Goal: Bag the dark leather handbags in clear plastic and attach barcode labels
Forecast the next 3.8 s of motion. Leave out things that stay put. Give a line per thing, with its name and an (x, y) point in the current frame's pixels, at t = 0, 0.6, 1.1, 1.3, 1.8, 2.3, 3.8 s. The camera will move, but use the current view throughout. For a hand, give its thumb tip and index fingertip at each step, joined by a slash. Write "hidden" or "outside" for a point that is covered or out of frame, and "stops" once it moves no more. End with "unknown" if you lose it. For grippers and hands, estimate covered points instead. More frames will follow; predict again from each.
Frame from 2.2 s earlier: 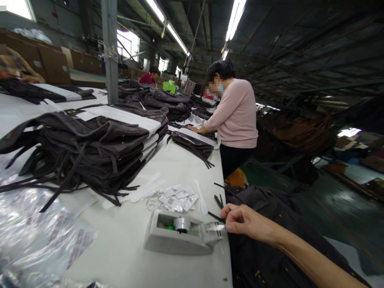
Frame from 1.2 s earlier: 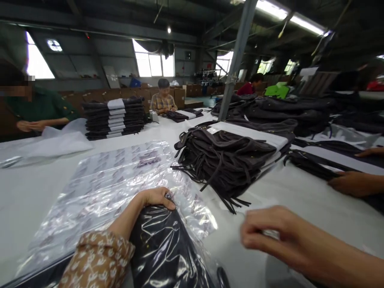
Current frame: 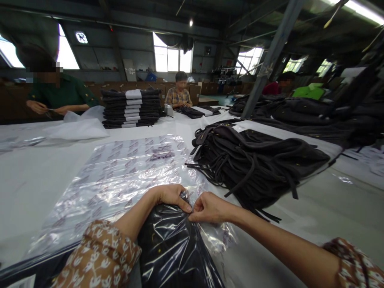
dark leather handbag in clear plastic bag: (150, 264) (150, 255) (141, 266) (140, 273) (131, 265) outside outside
strip of clear tape: (190, 215) (198, 206) (186, 211) (186, 212) hidden hidden hidden
left hand: (189, 213)/(188, 207) (190, 212)/(188, 205) (190, 212)/(187, 205) (189, 210)/(187, 204) (186, 196)/(188, 179) outside unknown
right hand: (191, 219)/(202, 220) (203, 207)/(210, 206) (181, 212)/(182, 209) (181, 211)/(182, 220) unknown

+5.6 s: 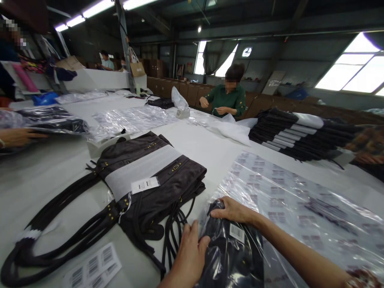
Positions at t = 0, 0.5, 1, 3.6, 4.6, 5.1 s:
dark leather handbag in clear plastic bag: (255, 268) (258, 267) (260, 272) hidden hidden outside
left hand: (204, 235)/(197, 223) (212, 236)/(212, 241) (211, 237)/(212, 241) unknown
right hand: (213, 214)/(213, 212) (220, 212)/(215, 200) (207, 235)/(206, 232) unknown

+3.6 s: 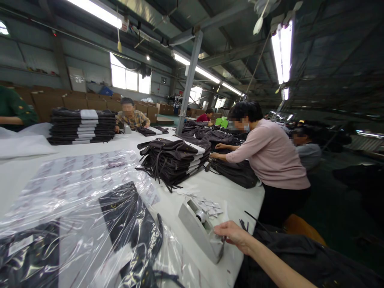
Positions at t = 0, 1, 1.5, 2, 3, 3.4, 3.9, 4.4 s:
dark leather handbag in clear plastic bag: hidden hidden (96, 241) (80, 237) (18, 249) (11, 255) (12, 255) (6, 255)
strip of clear tape: (218, 237) (222, 243) hidden hidden outside outside hidden hidden
right hand: (214, 231)/(219, 236) (224, 244)/(228, 252) unknown

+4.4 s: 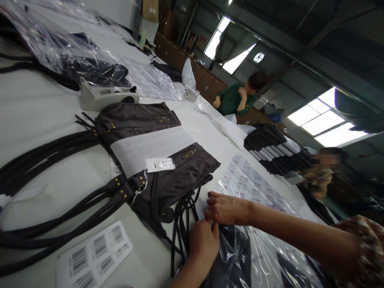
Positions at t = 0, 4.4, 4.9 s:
dark leather handbag in clear plastic bag: (255, 268) outside outside

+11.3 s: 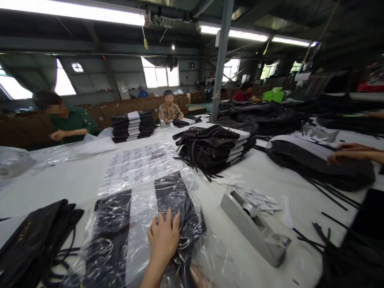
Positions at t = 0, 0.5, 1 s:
dark leather handbag in clear plastic bag: (143, 236) (148, 244) (148, 248)
left hand: (177, 218)/(170, 210) (182, 235)/(176, 221) (184, 252)/(178, 232)

